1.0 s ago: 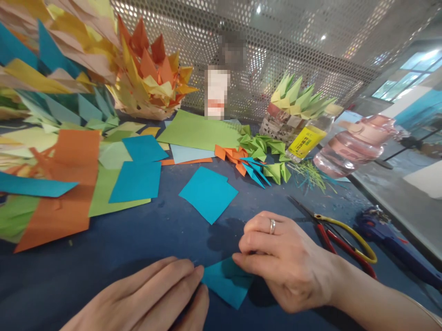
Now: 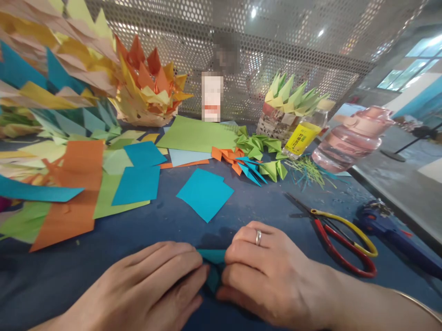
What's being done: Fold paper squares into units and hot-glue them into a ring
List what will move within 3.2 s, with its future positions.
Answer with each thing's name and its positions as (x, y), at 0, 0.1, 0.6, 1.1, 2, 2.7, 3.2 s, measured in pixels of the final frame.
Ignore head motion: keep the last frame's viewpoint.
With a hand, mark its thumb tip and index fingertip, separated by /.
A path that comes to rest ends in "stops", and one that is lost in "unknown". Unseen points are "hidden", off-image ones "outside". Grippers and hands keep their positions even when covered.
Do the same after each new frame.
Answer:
teal folded paper unit: (213, 265) (214, 265) (222, 265) (220, 265) (222, 271) (214, 262) (214, 263)
left hand: (198, 284)/(210, 276) (201, 283)/(210, 281) (211, 276)/(221, 283) (210, 264)/(210, 280) (205, 268)/(221, 281) (190, 310)/(208, 285) (199, 310)/(208, 279)
right hand: (217, 286)/(236, 284) (216, 285)/(232, 283) (226, 281)/(243, 288) (226, 282)/(236, 279) (231, 270)/(234, 268) (224, 275)/(227, 260) (224, 257)/(224, 255)

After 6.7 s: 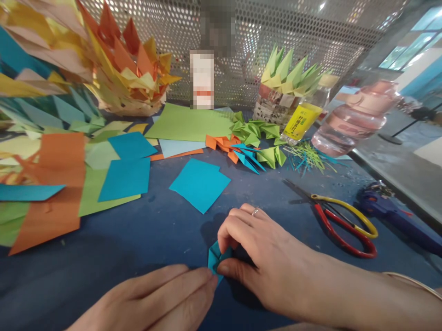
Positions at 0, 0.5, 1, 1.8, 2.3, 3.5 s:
teal folded paper unit: (217, 260) (218, 264) (224, 282) (228, 257) (223, 272) hidden
right hand: (220, 263)/(230, 259) (226, 254)/(227, 244) (235, 221)/(233, 222) (227, 229)/(232, 229) (227, 241)/(232, 235) (208, 186)/(225, 178)

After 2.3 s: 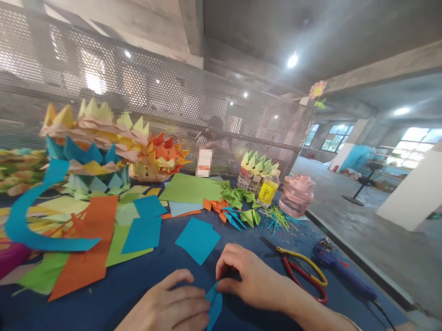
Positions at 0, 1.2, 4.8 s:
left hand: (206, 319)/(215, 316) (177, 238)/(186, 239) (190, 251)/(189, 239)
right hand: (216, 285)/(220, 280) (202, 240)/(215, 234) (195, 243)/(202, 250)

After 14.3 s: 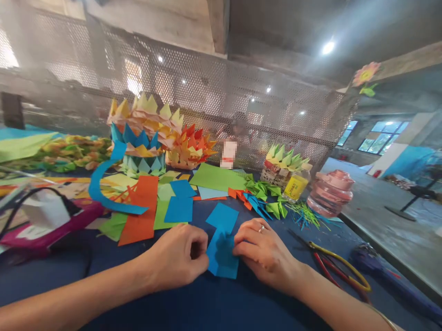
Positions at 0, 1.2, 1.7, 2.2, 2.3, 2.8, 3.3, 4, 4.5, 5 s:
teal paper square: (223, 254) (221, 258) (220, 259) (223, 261) (222, 258) (224, 260) (221, 265) (223, 267) (221, 264) (219, 266)
left hand: (199, 258)/(192, 263) (214, 295)/(224, 290) (216, 293)/(227, 284) unknown
right hand: (237, 248)/(234, 259) (227, 282)/(235, 281) (223, 277)/(233, 276) (226, 279)/(233, 266) (226, 278)/(234, 264) (239, 268)/(234, 270) (241, 281)/(222, 299) (237, 291)/(221, 306) (241, 289)/(223, 301) (241, 278)/(226, 289)

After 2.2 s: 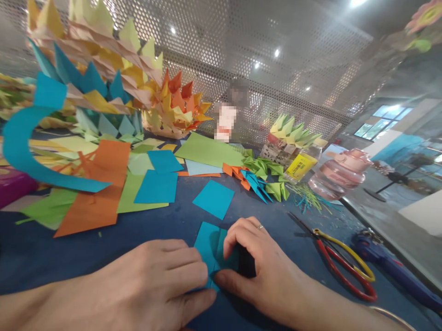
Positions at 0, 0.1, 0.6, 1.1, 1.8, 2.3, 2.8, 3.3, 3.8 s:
teal paper square: (214, 253) (214, 252) (216, 257) (212, 262) (215, 264) (211, 261) (209, 261) (210, 261) (213, 264)
right hand: (218, 275)/(228, 261) (218, 274)/(229, 259) (235, 262)/(228, 267) (237, 283)/(211, 308) (232, 294)/(210, 316) (238, 294)/(212, 311) (238, 282)/(217, 294) (239, 277)/(214, 290) (239, 238)/(227, 247)

